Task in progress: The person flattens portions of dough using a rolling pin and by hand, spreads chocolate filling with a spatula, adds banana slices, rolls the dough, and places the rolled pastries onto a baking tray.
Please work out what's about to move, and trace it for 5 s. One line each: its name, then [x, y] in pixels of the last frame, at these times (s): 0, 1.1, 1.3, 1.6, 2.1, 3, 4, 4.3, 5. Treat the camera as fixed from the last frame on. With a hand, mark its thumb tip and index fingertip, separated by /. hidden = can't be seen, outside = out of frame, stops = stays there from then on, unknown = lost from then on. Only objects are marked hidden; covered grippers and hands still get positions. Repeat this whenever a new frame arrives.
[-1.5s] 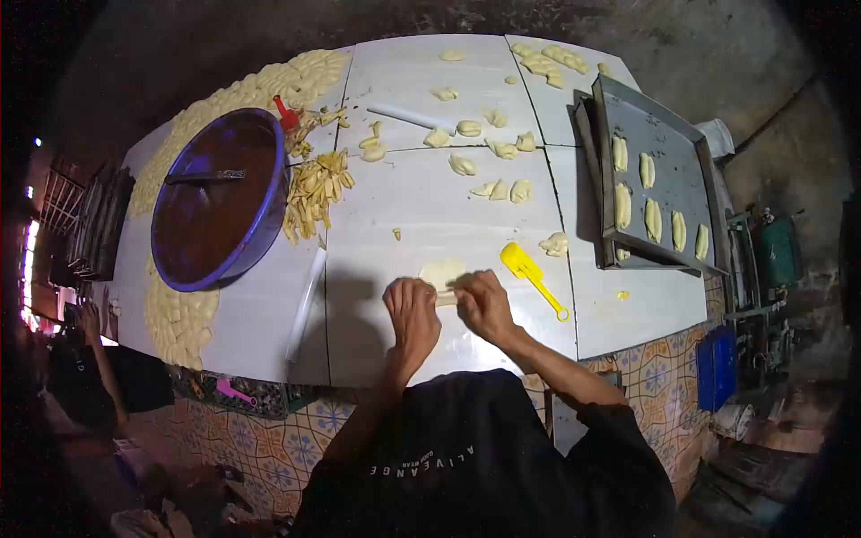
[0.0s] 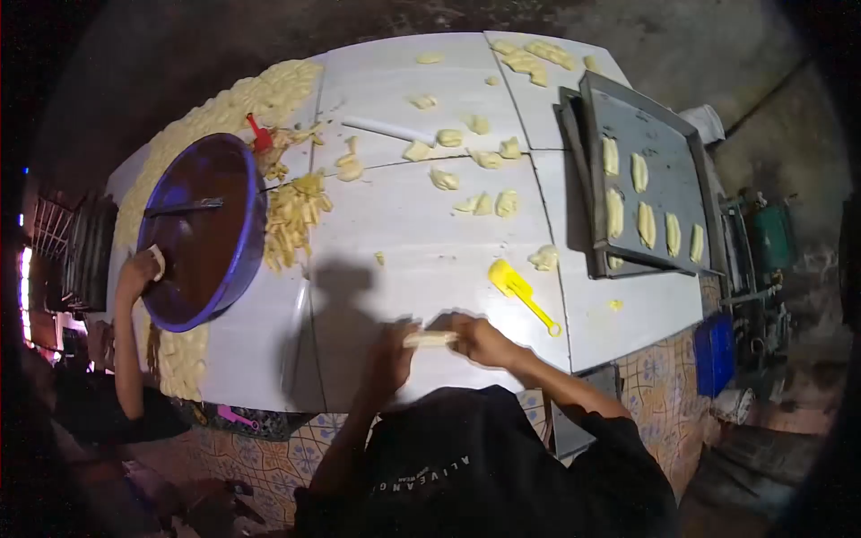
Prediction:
white rolling pin: [295, 327] [295, 327] [295, 327] [295, 327] [411, 321] [420, 274] [299, 382] [293, 384] [308, 381]
yellow plastic scoop: [521, 292] [521, 292] [521, 292] [521, 292] [521, 292] [521, 292] [203, 290] [246, 243] [442, 322]
dough portion: [430, 339] [436, 377] stops
dough portion: [543, 257] [425, 317] [435, 322] [429, 310] stops
left hand: [412, 345]/[416, 325] [420, 330]/[400, 301] [454, 354]/[428, 308] [328, 338]/[299, 324] [406, 335]/[412, 314] [429, 247]/[408, 204] [316, 384]/[296, 362] [307, 379]/[290, 360] [320, 384]/[308, 365]
right hand: [452, 346]/[436, 331] [444, 335]/[439, 308] [447, 336]/[441, 310] [461, 334]/[453, 311] [459, 323]/[455, 306] [504, 251]/[510, 238] [205, 292]/[199, 280] [240, 248]/[239, 247] [453, 333]/[424, 324]

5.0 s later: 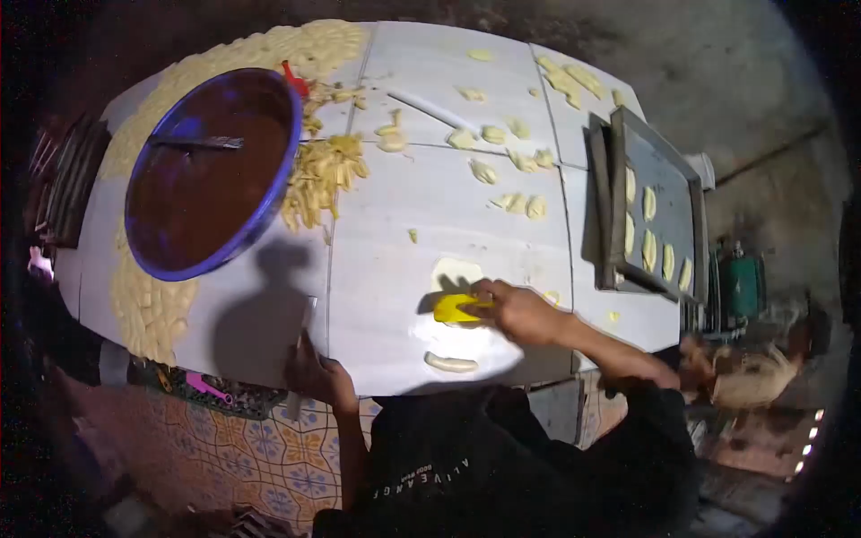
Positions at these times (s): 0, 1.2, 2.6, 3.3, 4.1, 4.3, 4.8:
yellow plastic scoop: [478, 308] [565, 261] stops
dough portion: [457, 289] [457, 289] [457, 296] [456, 290] [451, 279] [453, 261] [451, 280]
left hand: [314, 361]/[305, 339] [318, 352]/[304, 330] [444, 290]/[448, 278] [446, 307]/[444, 307] [449, 284]/[434, 252] [446, 219]/[424, 188] [441, 284]/[449, 258]
right hand: [492, 318]/[464, 306] [362, 223]/[354, 215] [473, 291]/[466, 283] [480, 308]/[477, 300] [462, 296]/[477, 261] [477, 224]/[490, 205] [479, 286]/[471, 273]

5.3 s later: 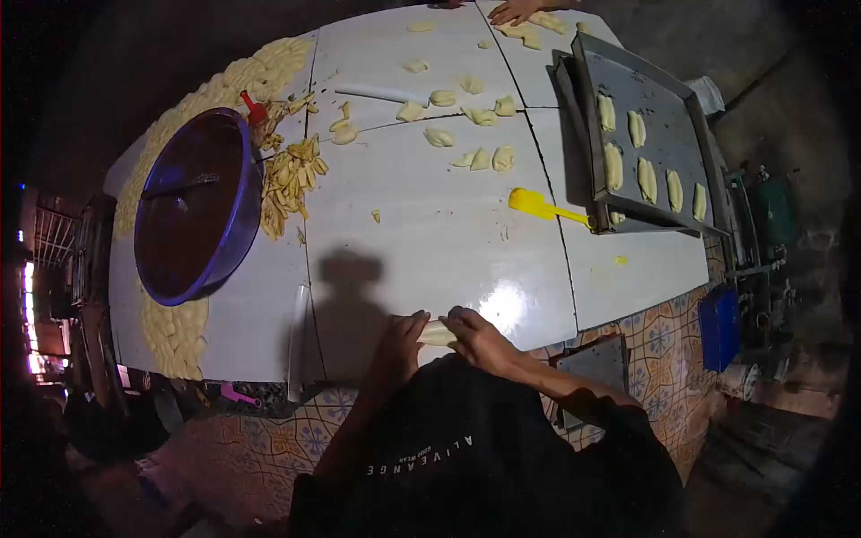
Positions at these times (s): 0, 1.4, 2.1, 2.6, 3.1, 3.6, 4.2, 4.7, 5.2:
dough portion: [437, 339] [663, 144] stops
dough portion: [437, 328] [667, 145] stops
dough portion: [472, 160] [472, 160] [472, 160] [472, 160] [472, 160] [472, 160] [458, 191] [440, 287] [419, 290]
left hand: [422, 345]/[426, 312] [377, 327]/[367, 306] unknown
right hand: [456, 343]/[444, 319] [678, 130]/[694, 132] unknown

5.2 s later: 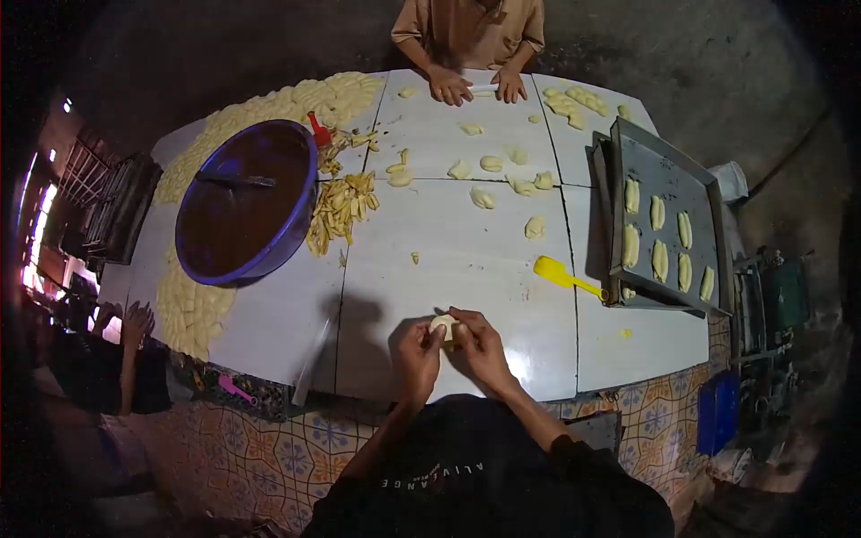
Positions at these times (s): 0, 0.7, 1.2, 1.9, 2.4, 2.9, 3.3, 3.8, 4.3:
white rolling pin: [313, 352] [313, 352] [313, 352] [313, 352] [436, 328] [451, 326] [452, 277] [393, 291] [322, 364]
yellow plastic scoop: [565, 277] [565, 277] [565, 277] [565, 277] [565, 277] [565, 277] [565, 277] [561, 280] [525, 272]
left hand: [440, 324]/[441, 322] [442, 328]/[444, 316] [432, 330]/[426, 316] [389, 342]/[359, 317] [422, 340]/[431, 320] [436, 307]/[425, 279] [426, 221]/[406, 194] [391, 308]/[396, 271] [327, 370]/[312, 347]
right hand: [455, 327]/[451, 309] [454, 329]/[452, 312] [465, 325]/[467, 311] [473, 347]/[471, 320] [476, 331]/[474, 310] [477, 309]/[478, 291] [493, 253]/[496, 237] [554, 292]/[565, 274] [508, 263]/[511, 269]

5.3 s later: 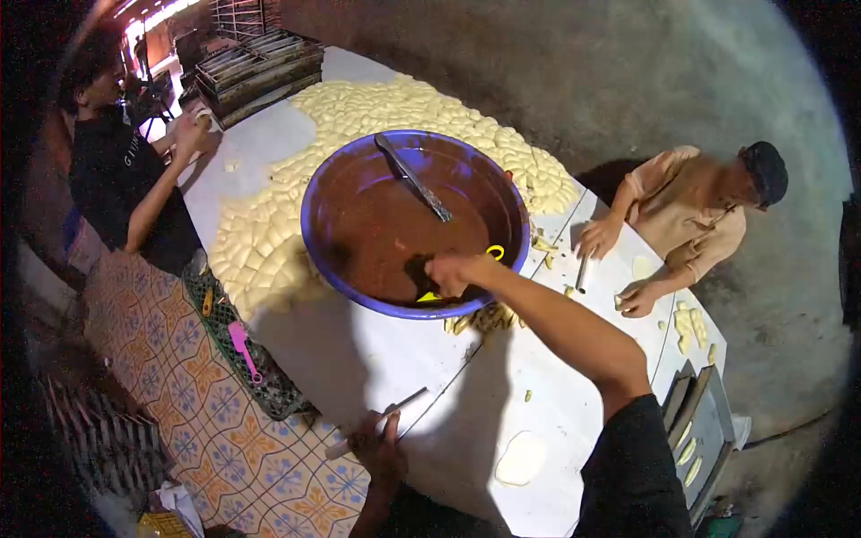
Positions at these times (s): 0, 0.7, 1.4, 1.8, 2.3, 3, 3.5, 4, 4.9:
white rolling pin: [381, 422] [378, 424] [387, 426] [387, 430] [389, 427] [400, 422] stops
yellow plastic scoop: [455, 278] [536, 466] [568, 488] [596, 478] stops
dough portion: [521, 457] [521, 457] [521, 457] [521, 457] [521, 457] [521, 457] [528, 463] [538, 461] [563, 444]
banana slice: hidden hidden hidden hidden [520, 301] [533, 448] [523, 472] hidden hidden
left hand: [395, 431]/[391, 411] [380, 427]/[385, 409] [397, 428]/[393, 408] [403, 430]/[396, 410] [403, 426]/[395, 407] [463, 429]/[466, 412] [506, 485]/[516, 476] [516, 468]/[528, 462] [537, 432]/[554, 406]
right hand: [443, 287]/[442, 280] [545, 477]/[534, 460] [574, 501]/[582, 481] [540, 388]/[538, 374] [515, 307]/[514, 296] [531, 454]/[531, 448] [525, 483]/[527, 474] [532, 475]/[532, 464] [561, 440]/[570, 426]

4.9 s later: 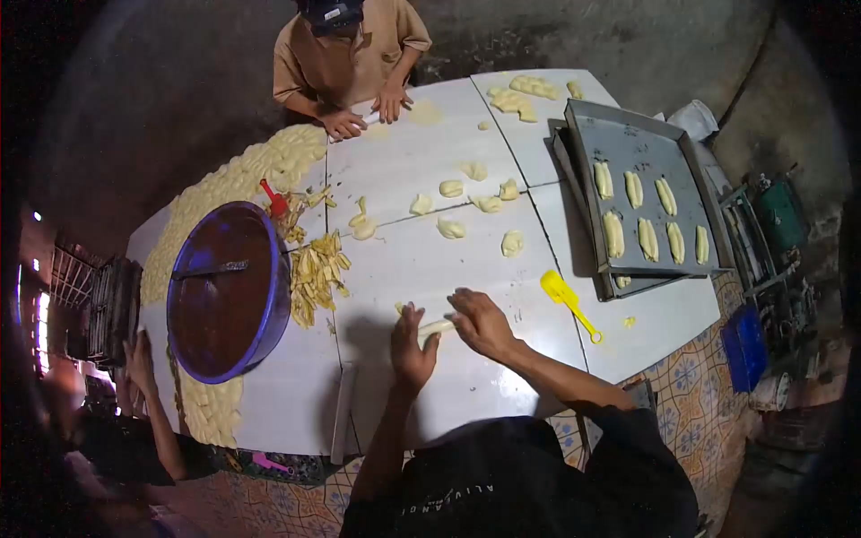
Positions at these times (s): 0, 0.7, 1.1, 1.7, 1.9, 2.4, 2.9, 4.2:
white rolling pin: [343, 413] [343, 413] [343, 413] [343, 413] [343, 413] [381, 408] [452, 394] [341, 431]
yellow plastic scoop: [568, 301] [568, 301] [568, 301] [568, 301] [568, 301] [568, 301] [568, 301] [494, 315]
dough portion: [436, 327] [464, 422] stops
dough portion: [513, 242] [513, 242] [482, 306] [446, 363] [462, 377] [447, 363] stops
left hand: [430, 329]/[408, 302] [417, 408]/[412, 390] [441, 367]/[439, 349] [470, 390]/[450, 355] [479, 391]/[450, 351] [383, 424]/[376, 409] [433, 401]/[430, 383] [356, 427]/[334, 405]
right hand: [454, 316]/[452, 298] [497, 305]/[492, 284] [476, 317]/[481, 302] [466, 387]/[456, 359] [471, 383]/[460, 355] [471, 389]/[460, 362] [491, 387]/[487, 374] [479, 318]/[482, 306]

